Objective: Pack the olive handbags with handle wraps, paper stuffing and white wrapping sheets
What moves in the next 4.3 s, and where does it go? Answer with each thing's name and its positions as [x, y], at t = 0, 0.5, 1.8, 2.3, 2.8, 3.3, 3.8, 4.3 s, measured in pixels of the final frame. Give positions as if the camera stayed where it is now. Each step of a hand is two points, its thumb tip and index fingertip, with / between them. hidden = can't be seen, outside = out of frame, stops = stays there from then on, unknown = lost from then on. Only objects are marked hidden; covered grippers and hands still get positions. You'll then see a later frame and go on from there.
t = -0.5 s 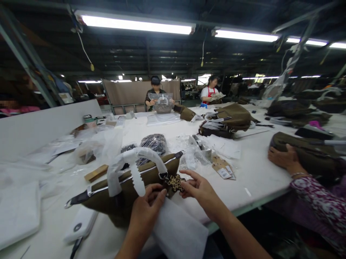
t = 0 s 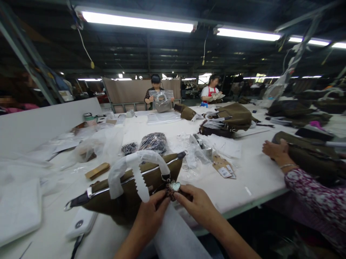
white wrapping sheet: [176, 236] [176, 239] [169, 226] [172, 208] [168, 205] [169, 202] [169, 204] [163, 206]
left hand: [170, 198]/[174, 193] [168, 210]/[167, 211] [165, 181]/[167, 179] [168, 181]/[164, 176] [155, 177]/[159, 177] [164, 177]/[161, 174] [164, 181]/[163, 177] [160, 180]/[160, 176]
right hand: [175, 194]/[174, 199] [174, 193]/[169, 193] [171, 197]/[170, 200] [185, 182]/[186, 176] [174, 182]/[171, 182] [170, 183]/[171, 177] [171, 183]/[170, 183] [165, 188]/[165, 186]

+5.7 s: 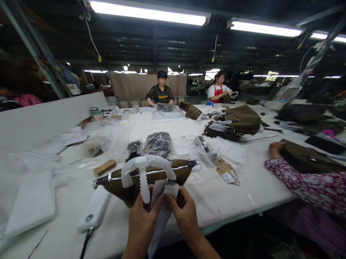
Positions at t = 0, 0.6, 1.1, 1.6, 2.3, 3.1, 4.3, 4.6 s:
white wrapping sheet: [162, 214] [166, 205] [166, 200] [166, 211] [168, 214] [172, 216] [167, 207] [167, 204]
left hand: [163, 195]/[155, 188] [161, 196]/[162, 190] [161, 201]/[166, 190] [164, 194]/[168, 189] [171, 196]/[172, 191] [169, 200]/[165, 184] [170, 195]/[168, 194] [169, 196]/[167, 194]
right hand: [167, 196]/[168, 191] [169, 191]/[172, 199] [166, 193]/[168, 198] [171, 188]/[167, 188] [171, 191]/[172, 196] [172, 188]/[171, 197] [191, 178]/[189, 182] [217, 147]/[217, 149]

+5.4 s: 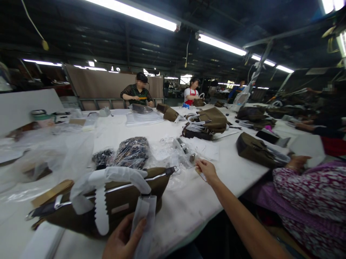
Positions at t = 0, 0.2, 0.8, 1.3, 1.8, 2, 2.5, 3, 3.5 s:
white wrapping sheet: [144, 226] [143, 226] [141, 239] [135, 246] [138, 243] [137, 247] [143, 249] [148, 233] [145, 233]
left hand: [145, 217]/[143, 213] [145, 217]/[144, 213] [145, 218]/[145, 212] [143, 222]/[146, 214] [143, 223]/[146, 215] [142, 222]/[145, 215] [149, 221]/[148, 213] [151, 213]/[149, 209] [146, 215]/[147, 208]

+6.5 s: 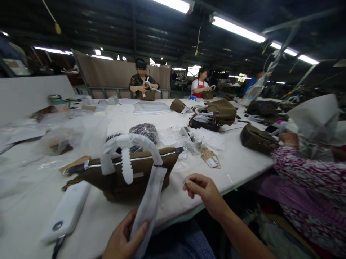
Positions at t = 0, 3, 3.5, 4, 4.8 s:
olive handbag with wrapped handles: [128, 176] [128, 176] [128, 176] [131, 179] [129, 195]
brown hang tag with barcode label: hidden [207, 151] [218, 156] [188, 192] [152, 202]
right hand: [186, 181]/[185, 185] [206, 156]/[207, 155] [216, 142]/[217, 142] [187, 179]/[184, 177] [136, 188]/[131, 189]

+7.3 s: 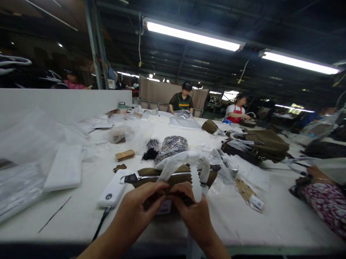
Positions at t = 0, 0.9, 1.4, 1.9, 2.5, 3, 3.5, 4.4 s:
olive handbag with wrapped handles: [170, 189] [170, 189] [170, 189] [170, 189] [170, 189] [170, 189] [173, 190] [180, 226]
white wrapping sheet: [193, 246] [193, 246] [193, 246] [193, 246] [193, 246] [193, 246] [193, 246] [189, 196]
brown hang tag with barcode label: [165, 204] [166, 203] [164, 202] [163, 203] [164, 201] [164, 202] [173, 196] [173, 196]
left hand: [161, 198]/[169, 188] [159, 193]/[165, 184] [159, 194]/[166, 184] [159, 194]/[166, 184] [159, 192]/[165, 184] [158, 195]/[167, 186] [141, 188]/[142, 182] [147, 188]/[144, 175]
right hand: [171, 196]/[171, 194] [176, 189]/[173, 186] [171, 191]/[170, 192] [168, 193]/[168, 195] [172, 192]/[168, 190] [173, 193]/[165, 194] [198, 189]/[195, 181] [209, 190]/[203, 178]

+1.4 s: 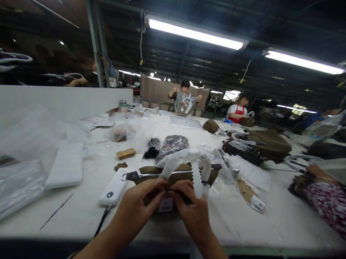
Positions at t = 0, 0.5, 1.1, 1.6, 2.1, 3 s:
olive handbag with wrapped handles: [172, 186] [172, 186] [172, 186] [172, 186] [175, 190] [181, 226]
white wrapping sheet: [195, 250] [195, 250] [195, 250] [195, 250] [195, 250] [191, 195]
brown hang tag with barcode label: [166, 201] [165, 203] [166, 201] [167, 201] [175, 195] [175, 195]
left hand: [160, 193]/[167, 183] [161, 194]/[168, 184] [161, 192]/[167, 183] [160, 195]/[168, 186] [142, 187]/[143, 180] [148, 187]/[145, 174]
right hand: [172, 191]/[171, 191] [169, 193]/[170, 194] [174, 191]/[169, 190] [175, 192]/[167, 194] [200, 189]/[197, 181] [211, 190]/[205, 178]

